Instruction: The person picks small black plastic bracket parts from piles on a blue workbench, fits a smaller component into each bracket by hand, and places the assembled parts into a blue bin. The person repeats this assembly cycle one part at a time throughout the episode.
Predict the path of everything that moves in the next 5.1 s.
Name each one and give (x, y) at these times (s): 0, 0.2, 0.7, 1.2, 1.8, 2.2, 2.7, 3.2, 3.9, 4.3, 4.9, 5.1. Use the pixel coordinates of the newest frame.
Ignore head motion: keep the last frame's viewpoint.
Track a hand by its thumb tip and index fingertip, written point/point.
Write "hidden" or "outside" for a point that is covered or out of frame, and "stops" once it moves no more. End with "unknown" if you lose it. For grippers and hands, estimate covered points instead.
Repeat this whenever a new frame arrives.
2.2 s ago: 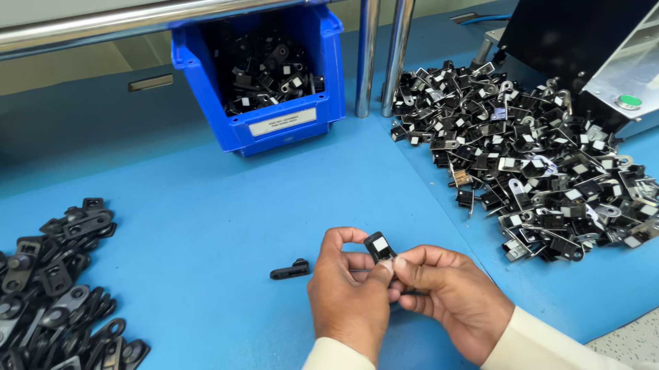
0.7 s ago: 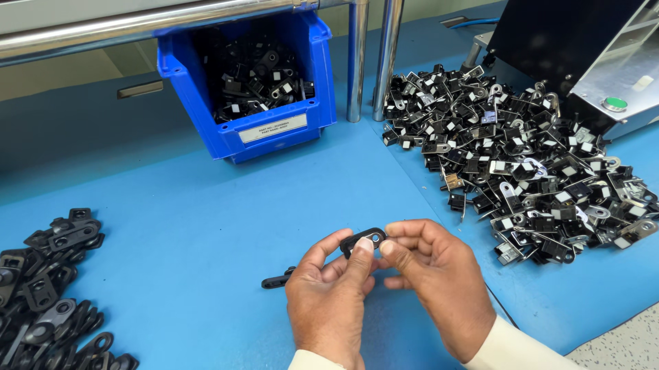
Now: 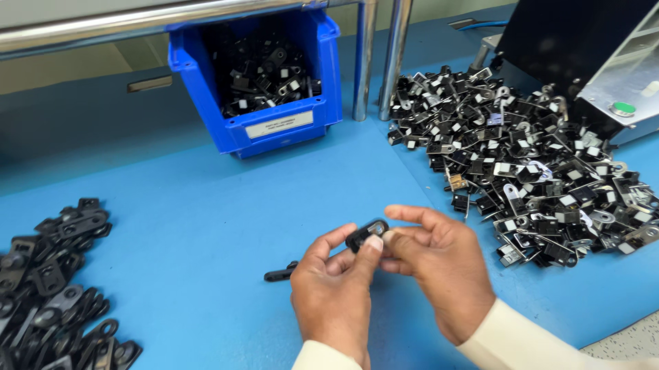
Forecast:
black bracket with fitted switch: (367, 235) (353, 245) (330, 235) (278, 268) hidden hidden hidden hidden hidden hidden hidden hidden
black oblong plastic bracket: (281, 273) (281, 273) (281, 273) (281, 273) (281, 273) (312, 274) (326, 282) (312, 283) (292, 285) (300, 281) (339, 264) (342, 269)
black switch with metal tab and white cap: (460, 203) (460, 203) (460, 203) (460, 203) (460, 203) (460, 203) (448, 199) (404, 223) (384, 210) (383, 224) (358, 243) (357, 248)
left hand: (374, 234)/(353, 227) (345, 244)/(340, 245) (312, 259)/(294, 226) (268, 284)/(261, 263) (160, 291)/(162, 288) (280, 272)/(284, 263) (275, 279)/(279, 280) (270, 273)/(273, 275) (235, 274)/(232, 274) (237, 264)/(234, 270) (263, 253)/(265, 258) (269, 251)/(272, 258)
right hand: (390, 237)/(386, 215) (395, 251)/(389, 230) (351, 234)/(346, 228) (295, 251)/(292, 253) (247, 267)/(244, 247) (289, 273)/(273, 255) (401, 220)/(409, 206) (362, 234)/(356, 215) (322, 225)/(321, 200) (316, 232)/(321, 211) (298, 254)/(303, 236) (299, 253)/(305, 237)

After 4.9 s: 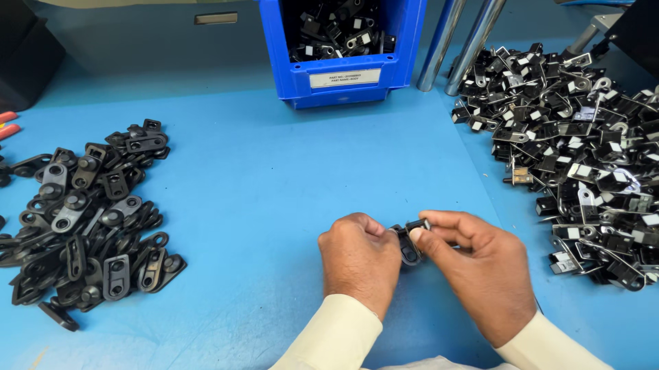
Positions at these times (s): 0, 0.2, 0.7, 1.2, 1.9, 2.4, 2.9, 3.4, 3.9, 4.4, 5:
black oblong plastic bracket: (407, 248) (417, 251) (411, 253) (400, 243) (385, 229) (382, 235) (377, 236) (377, 234) (382, 222) (382, 224) (388, 223)
black switch with metal tab and white cap: (416, 226) (418, 230) (414, 238) (401, 224) (392, 226) (386, 226) (383, 233) (382, 226) (379, 217) (377, 223) (389, 227)
left hand: (384, 231)/(384, 238) (391, 231)/(393, 240) (385, 225)/(393, 234) (387, 221)/(387, 228) (385, 248)/(374, 227) (391, 240)/(379, 219) (380, 243)/(373, 223) (383, 241)/(377, 218) (386, 232)/(369, 212) (391, 224)/(362, 217) (395, 221)/(384, 221)
right hand: (420, 240)/(422, 220) (422, 240)/(424, 221) (413, 250)/(409, 222) (403, 224)/(403, 225) (401, 221)/(399, 226) (400, 225)/(401, 242) (397, 232)/(394, 241) (397, 238)/(390, 246) (399, 241)/(393, 243) (407, 229)/(398, 229) (409, 224)/(404, 231)

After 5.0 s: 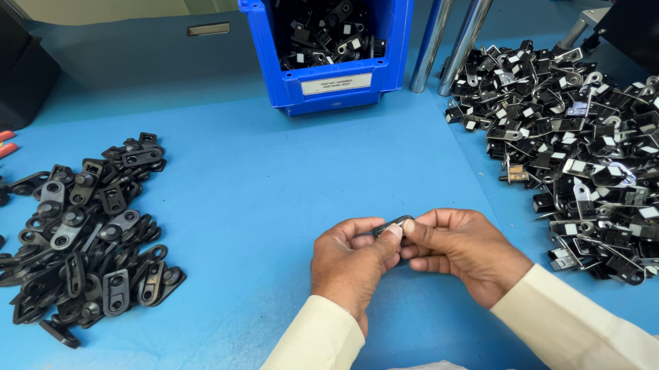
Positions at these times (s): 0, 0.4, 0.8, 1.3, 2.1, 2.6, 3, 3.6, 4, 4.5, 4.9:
black oblong plastic bracket: (391, 226) (383, 220) (387, 229) (382, 221) (365, 227) hidden hidden hidden hidden hidden hidden
black switch with metal tab and white cap: (391, 229) (386, 221) (390, 228) (381, 218) (366, 227) hidden hidden hidden hidden hidden hidden
black oblong plastic bracket: hidden hidden hidden hidden hidden hidden hidden (316, 225) (359, 248) stops
black switch with metal tab and white cap: (517, 173) (517, 173) (517, 173) (517, 173) (517, 173) (517, 173) (517, 173) (486, 180) (463, 186) (432, 193) (437, 201)
left hand: (397, 224)/(386, 224) (386, 222)/(368, 219) (395, 223)/(380, 230) (388, 240)/(364, 212) (364, 234)/(350, 219) (264, 238)/(265, 227) (99, 178)/(80, 160) (309, 215)/(310, 204) (348, 237)/(352, 222) (347, 246)/(347, 241) (349, 245)/(347, 245)
right hand: (412, 226)/(407, 232) (406, 225)/(401, 218) (403, 224)/(401, 220) (405, 216)/(402, 218) (385, 220)/(382, 222) (348, 71)/(349, 65) (400, 228)/(392, 225) (479, 133)/(489, 126) (475, 135)/(484, 126) (412, 201)/(418, 183) (422, 212)/(425, 191)

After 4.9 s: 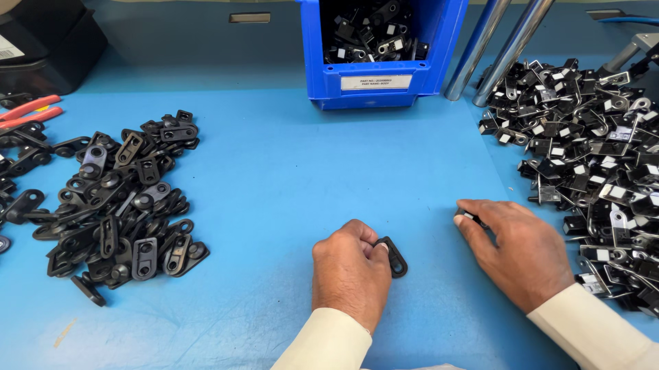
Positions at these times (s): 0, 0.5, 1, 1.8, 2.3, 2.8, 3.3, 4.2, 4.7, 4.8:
black oblong plastic bracket: (392, 257) (400, 268) (441, 268) (436, 242) (419, 224) (431, 234) (429, 237) (414, 231) (406, 227) (402, 227)
black switch with metal tab and white cap: (471, 217) (484, 226) (456, 244) (443, 238) (427, 227) (433, 232) (428, 228) (413, 223) (402, 223) (396, 224)
left hand: (380, 250)/(378, 250) (384, 257)/(384, 260) (417, 255)/(418, 260) (426, 239)/(427, 240) (426, 237)/(416, 216) (427, 254)/(421, 238) (433, 247)/(426, 216) (422, 234)/(409, 212) (414, 230)/(392, 213) (412, 228)/(384, 216)
right hand: (457, 226)/(462, 205) (470, 236)/(477, 211) (468, 264)/(466, 235) (444, 247)/(445, 226) (442, 222)/(436, 224) (441, 228)/(438, 229) (446, 234)/(438, 248) (438, 255)/(431, 253) (427, 246)/(420, 238) (427, 247)/(419, 236)

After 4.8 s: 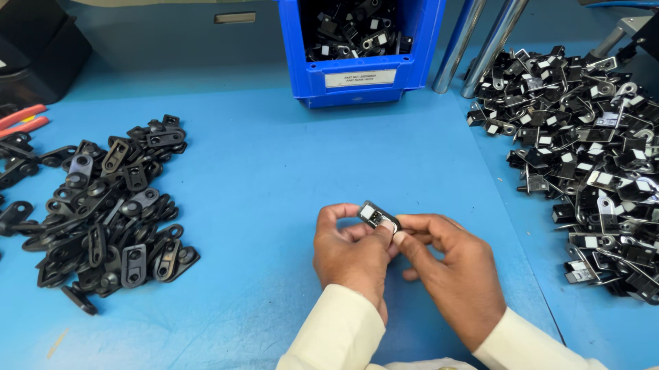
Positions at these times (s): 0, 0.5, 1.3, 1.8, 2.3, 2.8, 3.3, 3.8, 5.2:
black oblong plastic bracket: (380, 219) (401, 221) (399, 214) (398, 220) (373, 219) (333, 141) hidden hidden hidden
black switch with metal tab and white cap: (375, 216) (403, 221) (401, 213) (398, 214) (372, 219) (330, 140) hidden hidden hidden
left hand: (388, 219)/(362, 209) (397, 216)/(391, 215) (394, 212)/(387, 217) (392, 242)/(375, 201) (355, 229)/(359, 211) (318, 257)/(315, 235) (124, 203)/(119, 190) (156, 172)/(145, 145) (348, 232)/(341, 240)
right hand: (404, 237)/(397, 227) (433, 213)/(419, 218) (434, 219)/(432, 207) (423, 209)/(413, 212) (394, 212)/(386, 211) (349, 122)/(347, 125) (407, 228)/(397, 224) (515, 164)/(507, 158) (425, 186)/(432, 167)

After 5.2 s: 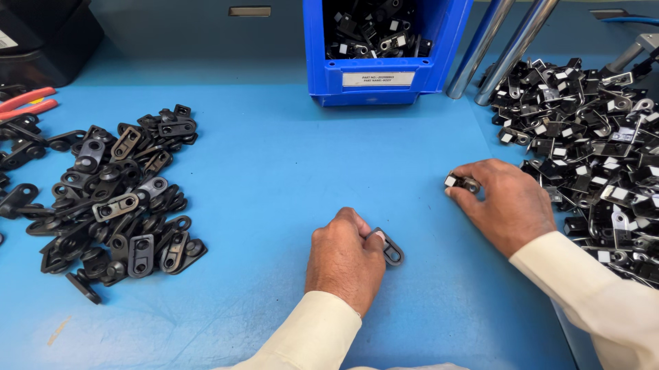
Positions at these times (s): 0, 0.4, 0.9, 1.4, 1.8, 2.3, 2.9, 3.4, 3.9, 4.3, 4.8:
black oblong plastic bracket: (387, 248) (392, 258) (411, 250) (428, 251) (425, 257) (418, 230) (430, 236) (429, 228) (442, 230) (432, 223) (434, 219)
black switch with metal tab and white cap: (460, 183) (458, 211) (448, 223) (433, 234) (429, 247) (425, 228) (433, 233) (430, 220) (443, 222) (434, 219) (436, 213)
left hand: (378, 236)/(370, 243) (380, 242)/(378, 252) (394, 238)/(392, 244) (406, 237)/(409, 247) (408, 236)/(409, 243) (418, 234)/(413, 223) (422, 237)/(420, 226) (431, 235)/(418, 213) (445, 234)/(435, 210) (425, 232)/(421, 208) (430, 226)/(426, 202)
right hand: (452, 193)/(459, 176) (460, 221)/(463, 201) (455, 240)/(451, 223) (436, 246)/(438, 231) (436, 262)/(431, 233) (433, 236)/(427, 219) (447, 228)/(444, 224) (457, 223)/(452, 225) (454, 226)/(449, 240) (453, 226)/(448, 230) (450, 228)/(439, 234)

